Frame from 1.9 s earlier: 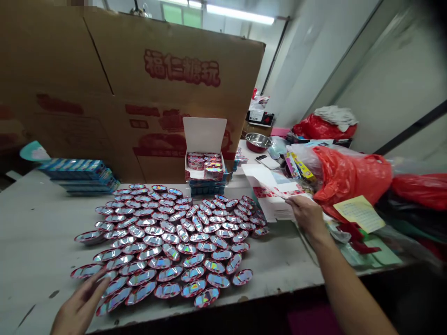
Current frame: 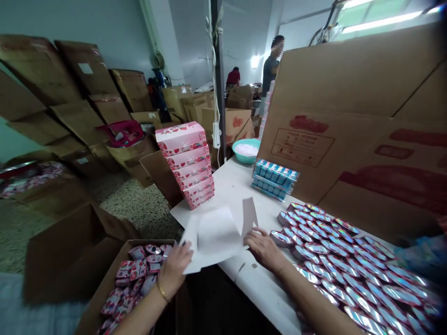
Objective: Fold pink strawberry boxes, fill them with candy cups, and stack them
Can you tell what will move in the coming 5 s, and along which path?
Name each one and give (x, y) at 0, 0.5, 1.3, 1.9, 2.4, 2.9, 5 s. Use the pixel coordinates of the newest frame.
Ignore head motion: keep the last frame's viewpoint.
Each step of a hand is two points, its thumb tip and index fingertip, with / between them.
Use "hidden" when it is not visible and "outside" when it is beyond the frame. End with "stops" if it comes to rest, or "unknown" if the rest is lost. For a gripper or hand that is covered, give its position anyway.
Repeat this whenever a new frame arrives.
pink strawberry box: (217, 237) (231, 237) (233, 239) (239, 237) (227, 241) (243, 247) (234, 231)
right hand: (250, 246)/(245, 251) (237, 252)/(230, 240) (249, 227)/(250, 213) (246, 224)/(245, 218) (247, 224)/(240, 216) (248, 229)/(239, 226) (267, 238)/(269, 222)

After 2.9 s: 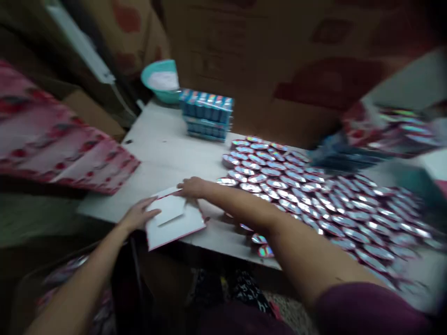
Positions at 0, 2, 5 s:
pink strawberry box: (175, 219) (159, 211) hidden
bunch of foil-topped candy cups: hidden (206, 185) (170, 199)
left hand: (144, 214)/(144, 205) (103, 215)/(107, 224) unknown
right hand: (175, 197)/(165, 198) (202, 193)/(199, 175) (205, 171)/(212, 156)

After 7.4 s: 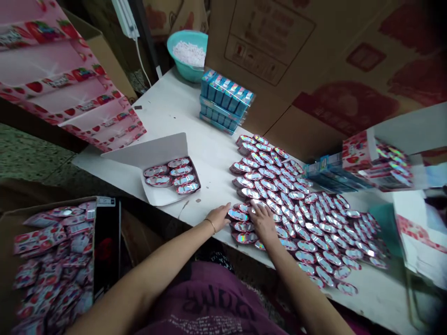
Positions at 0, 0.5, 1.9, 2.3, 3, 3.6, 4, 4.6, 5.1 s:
pink strawberry box: (168, 177) (168, 177) (168, 177) (166, 178) (170, 177) (174, 188) (176, 192) (168, 176) (165, 176)
pair of foil-topped candy cups: (240, 220) (220, 213) (160, 192) (159, 195) (163, 193) hidden hidden hidden hidden
left hand: (229, 220)/(231, 203) (214, 218)/(213, 202) (143, 202)/(145, 192) (137, 201)/(137, 194) (149, 179)/(150, 172) (149, 183)/(154, 174) (171, 206)/(166, 179) (168, 200)/(163, 181) (148, 197)/(146, 201)
right hand: (255, 217)/(247, 209) (225, 222)/(219, 199) (169, 196)/(161, 186) (165, 200)/(155, 190) (185, 171)/(180, 169) (188, 171)/(180, 166) (184, 200)/(172, 178) (187, 190)/(178, 174) (192, 179)/(194, 182)

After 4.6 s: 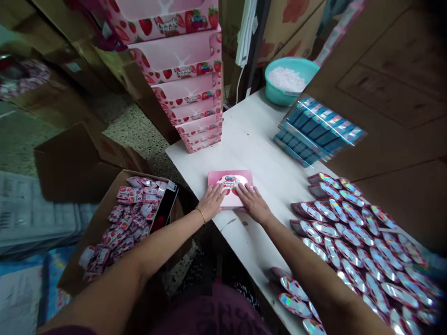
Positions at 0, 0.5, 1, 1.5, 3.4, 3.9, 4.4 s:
pink strawberry box: (230, 189) (231, 188) (231, 189) (231, 188) outside outside outside
left hand: (221, 210)/(223, 191) (209, 201)/(206, 204) (210, 203)/(205, 207) (218, 206)/(215, 184) outside (261, 181)/(243, 141) outside
right hand: (242, 209)/(239, 190) (253, 202)/(254, 206) (253, 205)/(252, 208) (247, 210)/(247, 193) unknown

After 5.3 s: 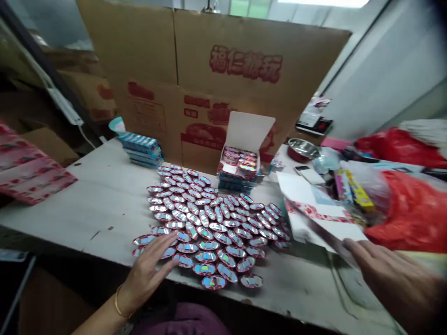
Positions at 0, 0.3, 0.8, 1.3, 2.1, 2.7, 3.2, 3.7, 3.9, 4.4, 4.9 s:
pink strawberry box: (277, 237) (253, 249) (142, 238) (52, 222) (78, 214) (84, 207) (88, 205) (89, 204) (91, 204) (95, 213) (104, 214)
left hand: (177, 261)/(179, 238) (235, 256)/(243, 246) (75, 232)/(93, 214) unknown

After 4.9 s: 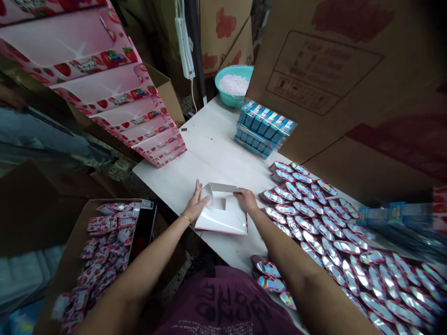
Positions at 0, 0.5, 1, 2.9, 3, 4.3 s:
pink strawberry box: (222, 209) (221, 214) (221, 216) (215, 217) (203, 205) (212, 216)
left hand: (207, 196)/(198, 182) (210, 206)/(204, 188) (205, 203)/(208, 196) (188, 223)/(186, 212) (181, 225)/(174, 209) (214, 209)/(219, 202)
right hand: (235, 193)/(232, 193) (235, 195)/(230, 193) (239, 201)/(223, 201) (208, 219)/(210, 203) (216, 226)/(208, 217) (225, 214)/(220, 206)

